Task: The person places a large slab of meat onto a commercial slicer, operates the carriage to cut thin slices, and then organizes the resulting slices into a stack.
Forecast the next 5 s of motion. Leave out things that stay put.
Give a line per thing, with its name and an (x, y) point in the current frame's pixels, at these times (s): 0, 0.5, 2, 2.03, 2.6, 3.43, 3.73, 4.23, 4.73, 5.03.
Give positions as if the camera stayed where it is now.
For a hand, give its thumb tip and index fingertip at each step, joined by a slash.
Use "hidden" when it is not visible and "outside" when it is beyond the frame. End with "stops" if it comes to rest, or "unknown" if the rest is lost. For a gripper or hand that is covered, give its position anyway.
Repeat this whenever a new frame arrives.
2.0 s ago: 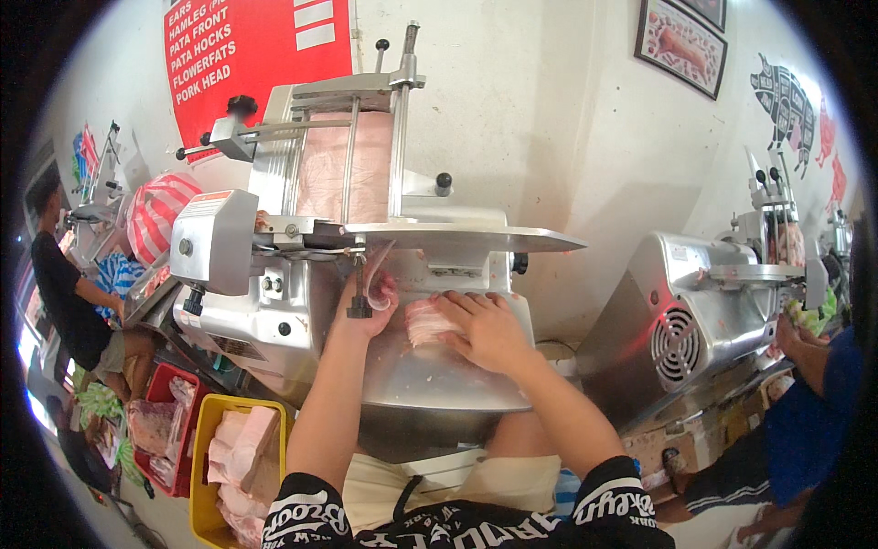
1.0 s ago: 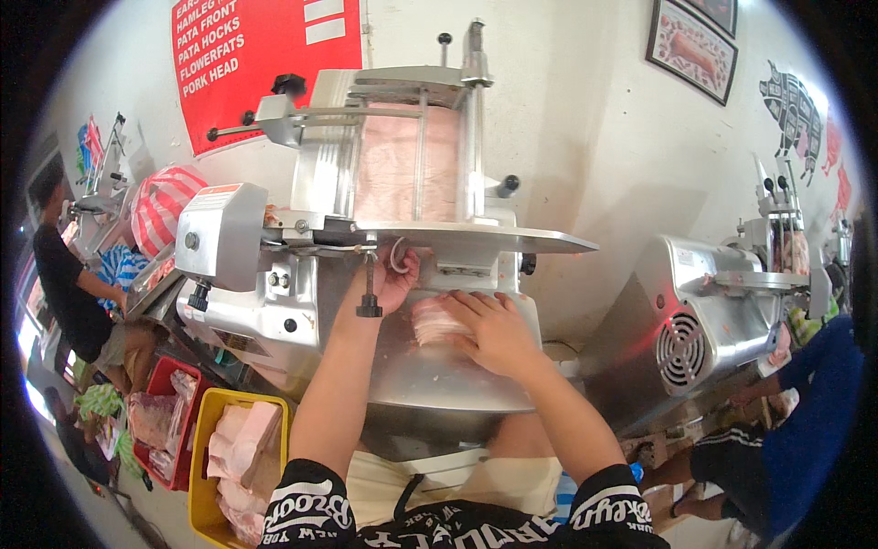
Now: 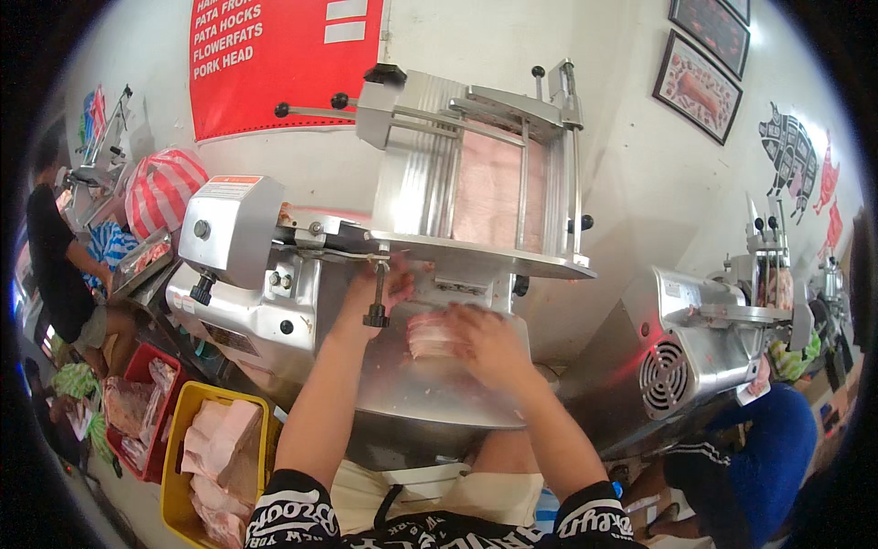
left hand: (400, 266)/(403, 264) (375, 266)/(384, 264) (432, 306)/(436, 304) (437, 306)/(440, 301) (383, 252)/(390, 252) (446, 321)/(441, 299) (396, 272)/(398, 268) (364, 283)/(373, 284) (451, 317)/(454, 312) (434, 304)/(430, 300)
right hand: (456, 345)/(452, 310) (447, 359)/(440, 315) (453, 321)/(458, 286) (454, 321)/(458, 290) (442, 354)/(437, 315) (467, 316)/(465, 303) (497, 313)/(496, 293) (500, 384)/(495, 384) (486, 387)/(483, 388) (484, 383)/(481, 383)

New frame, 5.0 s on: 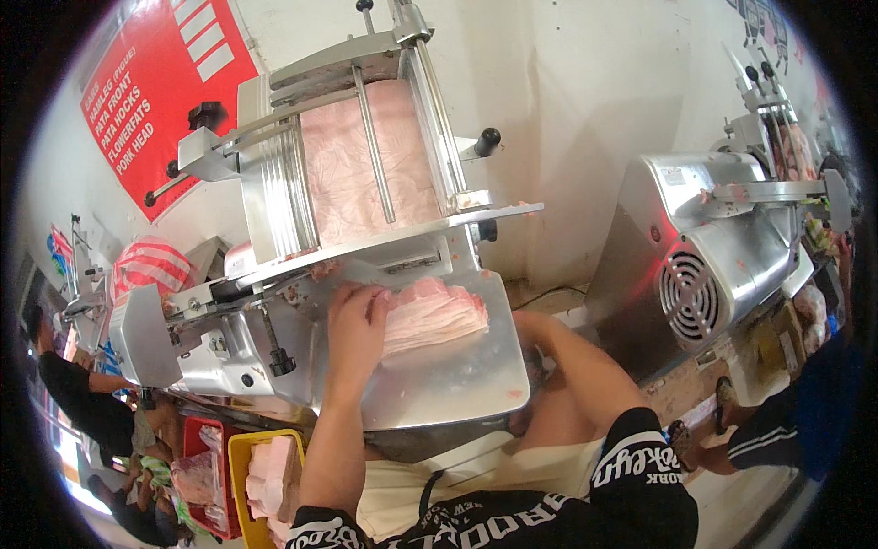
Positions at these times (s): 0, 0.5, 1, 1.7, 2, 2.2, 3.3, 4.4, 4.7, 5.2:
stack of pork slices: (434, 314) (451, 315) (545, 315) (648, 487) hidden hidden hidden hidden hidden hidden
blue and white striped plastic bag: (558, 503) (558, 503) (558, 503) (630, 495) (626, 496) (623, 493) (627, 496) stops
left hand: (384, 296)/(382, 291) (442, 345)/(423, 293) (524, 335)/(512, 288) (629, 443)/(633, 433) (615, 460)/(632, 448) (612, 456)/(629, 446) (617, 459)/(638, 454) (622, 454)/(640, 447) stops
right hand: (495, 343)/(494, 343) (501, 332)/(505, 325) (542, 321)/(543, 294) (637, 511)/(648, 466) (616, 488)/(611, 491) (607, 491)/(612, 490) (620, 494)/(623, 489) (626, 488)/(639, 491) (619, 493)/(633, 492) (621, 500)/(635, 496)

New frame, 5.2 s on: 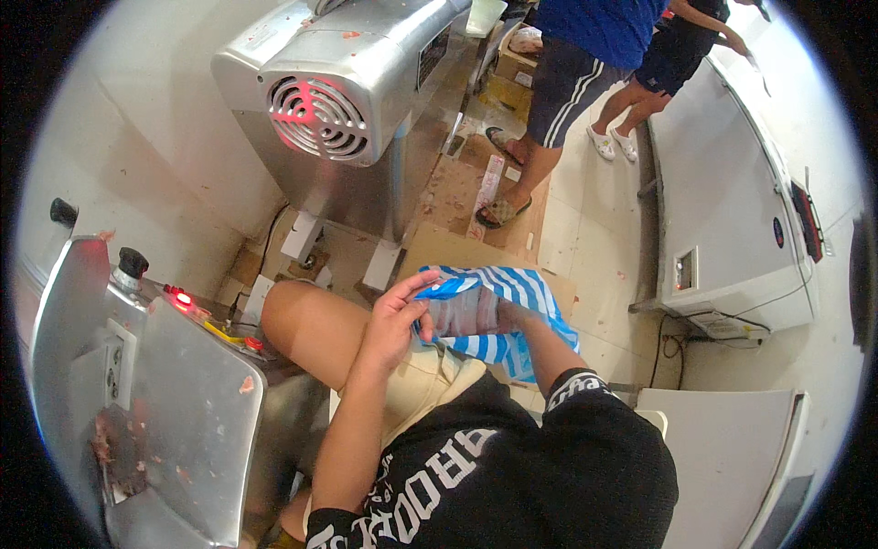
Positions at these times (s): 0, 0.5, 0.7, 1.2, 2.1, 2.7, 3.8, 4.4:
left hand: (426, 301)/(436, 276) (425, 287)/(432, 263) (426, 288)/(432, 265) (436, 288)/(446, 265) (424, 288)/(432, 266) (423, 295)/(432, 271) (427, 286)/(388, 233) (429, 286)/(383, 225)
right hand: (496, 310)/(504, 294) (511, 315)/(514, 300) (503, 314)/(509, 297) (498, 310)/(505, 292) (505, 295)/(499, 296) (453, 309)/(461, 285) (584, 322)/(584, 317) (585, 317)/(588, 306)

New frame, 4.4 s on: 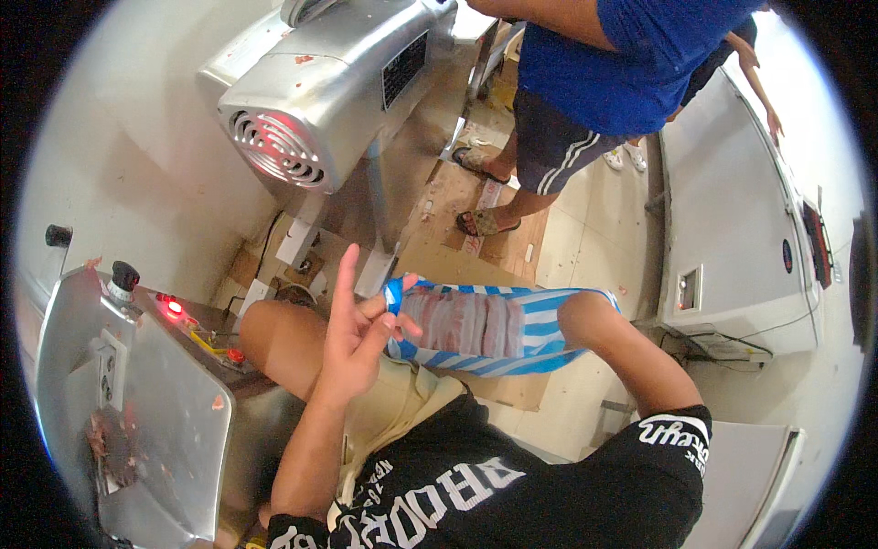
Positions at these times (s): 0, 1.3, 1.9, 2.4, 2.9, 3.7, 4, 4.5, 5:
blue and white striped plastic bag: (487, 327) hidden hidden hidden hidden (367, 429) (367, 429) (367, 429) hidden
stack of pork slices: hidden hidden (104, 429) (134, 386) (151, 421) (139, 413) (149, 429) (149, 429) (141, 416)
left hand: (392, 315)/(349, 250) (96, 431)/(95, 417) (86, 415)/(91, 412) (133, 384)/(137, 377) (85, 401)/(84, 395) (142, 414)/(133, 407) (122, 432)/(117, 424) (106, 449)/(105, 440) (142, 412)/(139, 403)
right hand: (571, 342)/(575, 331) (219, 319)/(224, 306) (214, 250)/(223, 235) (124, 361)/(126, 349) (178, 431)/(146, 409) (138, 386)/(129, 373) (165, 412)/(142, 398) (178, 436)/(145, 410) (133, 406)/(114, 383)

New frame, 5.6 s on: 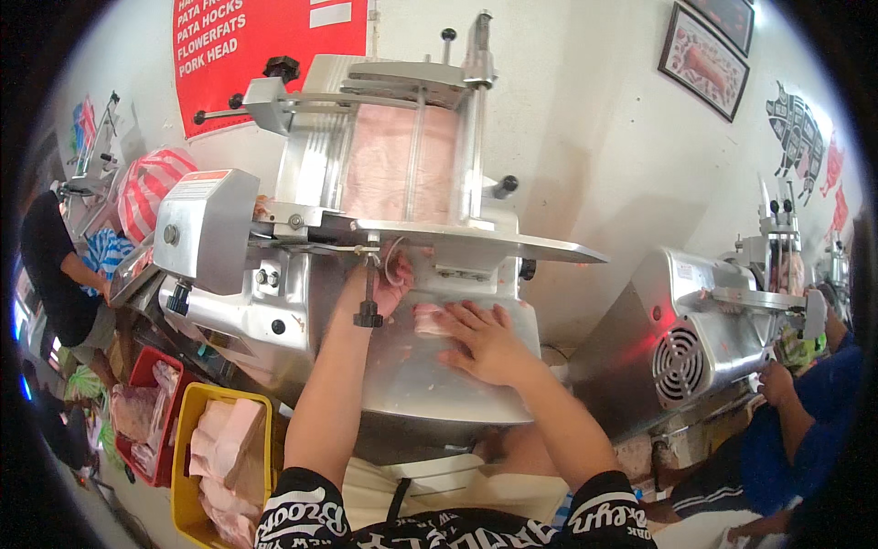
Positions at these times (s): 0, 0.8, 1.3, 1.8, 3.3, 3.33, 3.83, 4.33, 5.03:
stack of pork slices: (434, 320) (457, 321) (439, 320) (439, 320) (461, 321) (461, 320) (450, 320) stops
left hand: (386, 243)/(394, 246) (442, 314)/(435, 301) (378, 244)/(387, 250) (420, 296)/(418, 288) (429, 314)/(425, 296) (426, 313)/(422, 295) (381, 251)/(389, 255) (450, 306)/(446, 301) (387, 244)/(394, 249)
right hand: (446, 358)/(443, 316) (486, 316)/(489, 296) (448, 354)/(446, 311) (463, 310)/(475, 279) (487, 311)/(488, 292) (487, 311)/(487, 291) (472, 330)/(458, 314) (462, 305)/(467, 282) (454, 346)/(450, 308)

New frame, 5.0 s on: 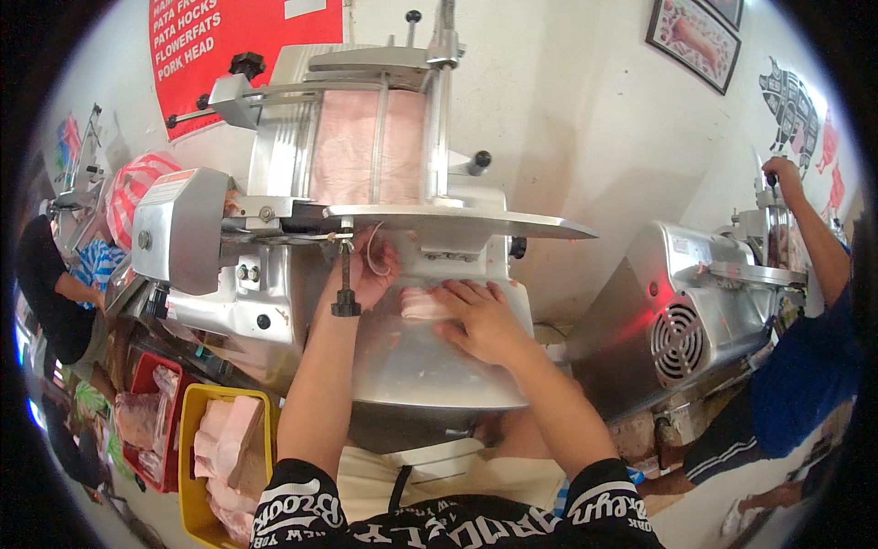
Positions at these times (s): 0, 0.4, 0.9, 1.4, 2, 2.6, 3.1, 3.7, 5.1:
stack of pork slices: (425, 303) (425, 303) (425, 303) (425, 303) (445, 303) (427, 301) (458, 296) (428, 303) (428, 303)
left hand: (369, 228)/(377, 233) (384, 258)/(383, 258) (413, 281)/(406, 267) (366, 242)/(372, 245) (418, 290)/(416, 272) (354, 240)/(366, 242) (447, 275)/(443, 260) (372, 223)/(386, 225) (371, 234)/(377, 240)
right hand: (444, 329)/(438, 290) (450, 301)/(458, 265) (470, 296)/(472, 273) (464, 312)/(466, 283) (479, 292)/(486, 277) (453, 306)/(458, 294) (476, 271)/(473, 255) (453, 322)/(445, 285) (461, 319)/(450, 288)

